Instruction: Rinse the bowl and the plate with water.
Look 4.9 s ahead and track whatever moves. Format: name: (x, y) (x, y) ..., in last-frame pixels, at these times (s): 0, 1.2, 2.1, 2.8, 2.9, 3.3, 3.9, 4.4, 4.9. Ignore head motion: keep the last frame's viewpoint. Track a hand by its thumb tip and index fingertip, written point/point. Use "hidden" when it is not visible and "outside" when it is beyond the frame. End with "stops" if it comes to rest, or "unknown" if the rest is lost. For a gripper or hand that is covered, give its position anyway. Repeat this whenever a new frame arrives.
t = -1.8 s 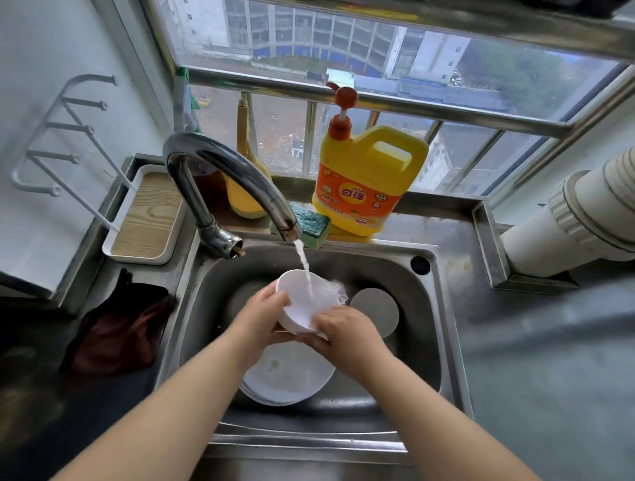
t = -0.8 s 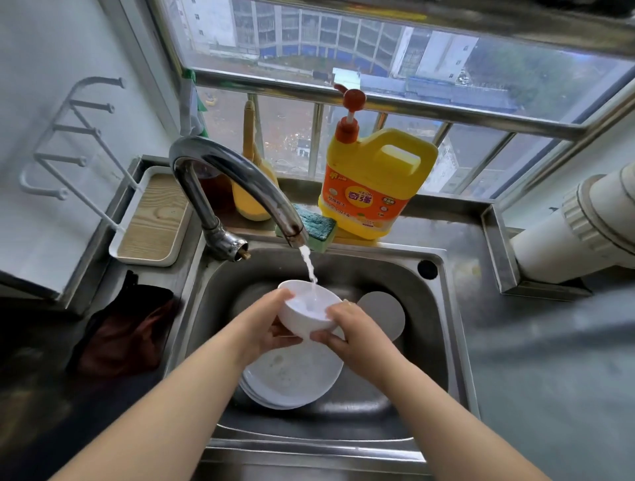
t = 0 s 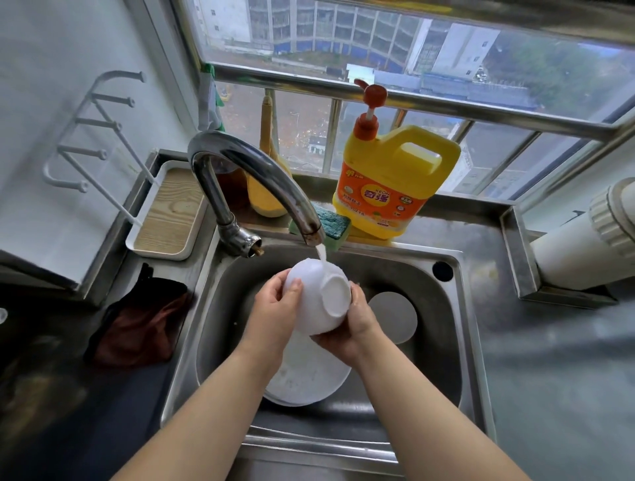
small white bowl: (317, 296) (350, 287) (321, 298) (326, 307) (322, 309) (322, 298) (354, 341) (417, 352) (530, 331)
left hand: (298, 278)/(306, 270) (315, 290)/(325, 281) (312, 300)/(297, 272) (310, 320)/(315, 300) (303, 317)/(312, 304) (289, 279)/(312, 285) (329, 312)/(332, 333) (369, 333)/(377, 348) (357, 338)/(360, 342)
right hand: (339, 280)/(316, 291) (379, 256)/(358, 270) (339, 325)/(334, 309) (323, 332)/(317, 328) (317, 335)/(322, 336) (343, 286)/(341, 296) (383, 327)/(369, 337) (445, 338)/(426, 338) (503, 355)/(508, 359)

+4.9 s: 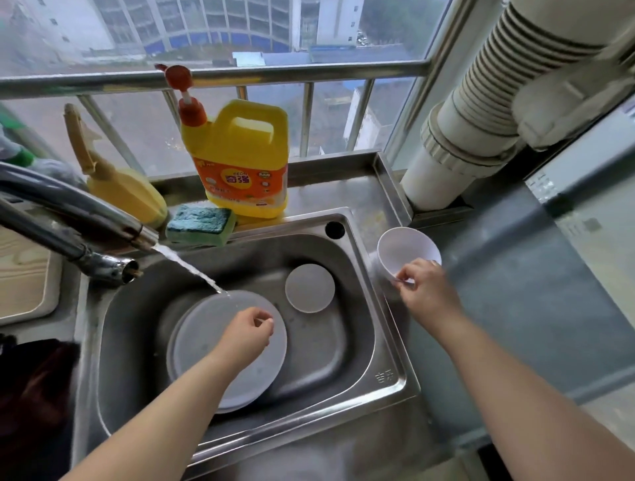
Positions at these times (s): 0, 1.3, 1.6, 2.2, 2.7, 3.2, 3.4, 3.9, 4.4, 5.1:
small white bowl: (310, 288) (282, 289) (230, 300) (219, 300) (216, 311) (216, 302) (215, 292) (210, 304) (221, 294) (217, 292)
left hand: (268, 320)/(274, 322) (207, 343)/(214, 339) (211, 318)/(202, 305) (187, 316)/(205, 312) (181, 315)/(192, 304) (182, 304)/(203, 307) (194, 308)/(205, 299) (174, 299)/(199, 292) (185, 298)/(196, 294) (180, 290)/(187, 298)
right hand: (397, 285)/(401, 287) (295, 304)/(292, 311) (252, 319)/(242, 326) (235, 299)/(232, 300) (237, 299)/(229, 302) (226, 316)/(234, 308) (215, 315)/(233, 302) (225, 304)/(228, 292) (221, 305)/(236, 275) (238, 272)/(230, 283)

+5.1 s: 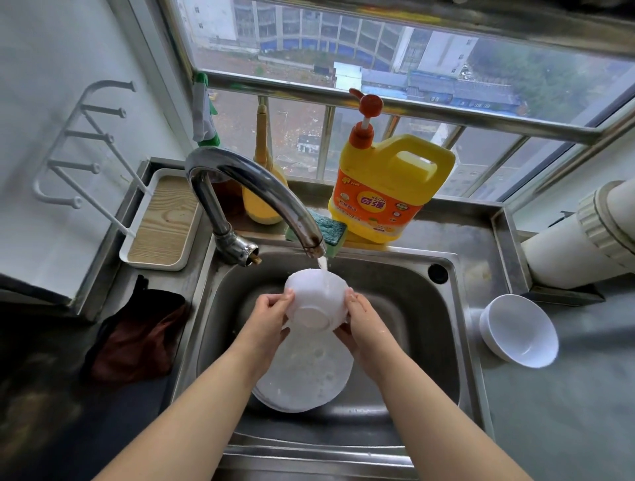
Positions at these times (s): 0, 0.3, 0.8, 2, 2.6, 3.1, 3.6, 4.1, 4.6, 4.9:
small white bowl: (316, 300) (324, 301) (318, 299) (320, 305) (313, 313) (322, 314) (317, 317) (315, 316) (317, 314) (327, 315)
left hand: (293, 290)/(293, 298) (300, 298)/(299, 291) (291, 278)/(303, 278) (314, 297)/(318, 302) (309, 325)/(304, 308) (306, 324)/(314, 317) (302, 327)/(309, 316) (295, 323)/(304, 305) (308, 318)/(314, 304) (303, 298)/(305, 294)
right hand: (345, 289)/(332, 296) (355, 290)/(335, 301) (348, 287)/(330, 307) (315, 330)/(305, 325) (319, 340)/(321, 335) (317, 342)/(327, 341) (325, 364)/(338, 356) (339, 365)/(345, 351) (325, 344)/(339, 342) (333, 319)/(342, 329)

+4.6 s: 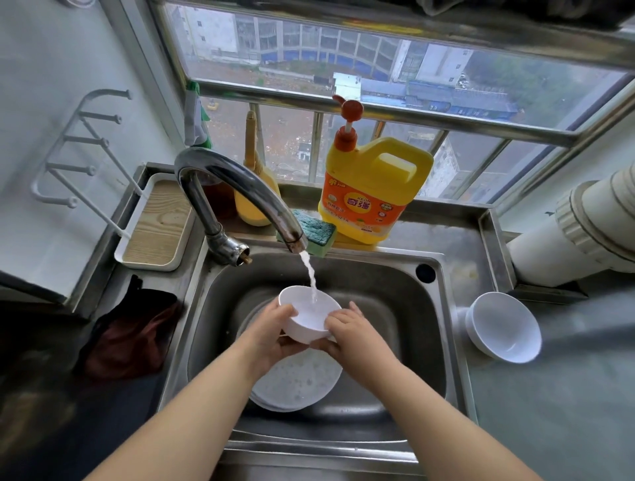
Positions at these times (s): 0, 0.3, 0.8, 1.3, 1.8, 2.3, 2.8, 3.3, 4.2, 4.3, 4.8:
small white bowl: (309, 313) (318, 315) (342, 318) (380, 349) (496, 305) (504, 322) stops
round white plate: (293, 360) (293, 360) (293, 360) (293, 360) (293, 360) (293, 360) (293, 360) (295, 349) (319, 331) (323, 330) (339, 323)
left hand: (297, 315)/(303, 302) (292, 296)/(295, 293) (331, 312)/(322, 298) (356, 341)/(353, 333) (358, 339)/(363, 339) (302, 341)/(307, 339) (245, 360)/(246, 348) (250, 355)/(252, 347) (270, 345)/(274, 351) (278, 345)/(284, 346) (287, 362)/(293, 342)
right hand: (313, 341)/(327, 339) (320, 315)/(329, 326) (373, 314)/(356, 316) (417, 328)/(394, 336) (493, 326)/(504, 328) (483, 342)/(487, 345) (337, 357)/(354, 349) (337, 357)/(345, 353) (360, 347)/(353, 346) (361, 347)/(353, 343) (371, 350)/(376, 341)

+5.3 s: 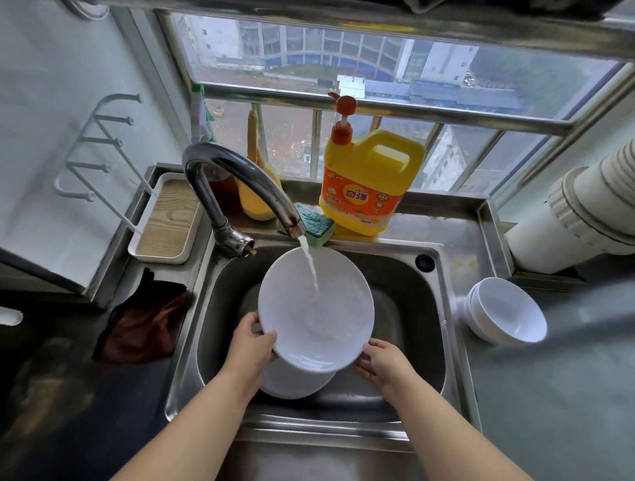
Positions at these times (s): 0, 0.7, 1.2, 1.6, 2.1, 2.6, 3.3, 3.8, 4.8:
round white plate: (316, 309) (321, 330) (331, 319) (339, 316) (326, 317) (339, 326) (314, 312) (328, 310) (339, 297)
left hand: (273, 332)/(274, 317) (271, 326)/(275, 321) (290, 338)/(293, 316) (307, 344)/(303, 331) (287, 320)/(287, 305) (273, 334)/(266, 327) (279, 316)/(284, 307) (298, 310)/(303, 304) (305, 290)/(313, 289)
right hand: (363, 347)/(356, 341) (364, 348)/(361, 344) (363, 347)/(363, 343) (342, 362)/(347, 339) (360, 347)/(358, 348) (370, 318)/(371, 315) (368, 350)/(352, 319) (380, 344)/(378, 341) (379, 352)/(377, 351)

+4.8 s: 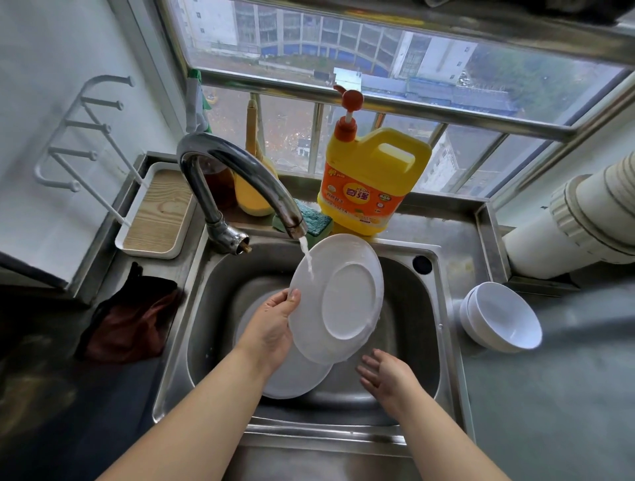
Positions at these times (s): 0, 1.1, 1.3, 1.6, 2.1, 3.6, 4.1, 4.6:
round white plate: (336, 299) (308, 307) (322, 306) (326, 299) (338, 298) (318, 314) (305, 314) (302, 314)
left hand: (302, 290)/(310, 289) (261, 326)/(273, 321) (290, 321)/(298, 313) (280, 298)/(289, 286) (302, 301)/(311, 290) (268, 315)/(276, 302) (267, 326)/(267, 307) (248, 337)/(256, 324)
right hand: (374, 354)/(371, 352) (329, 325)/(329, 311) (316, 332)/(321, 310) (369, 312)/(353, 313) (333, 317)/(334, 303) (341, 349)/(342, 332) (353, 325)/(341, 325) (360, 310)/(351, 310)

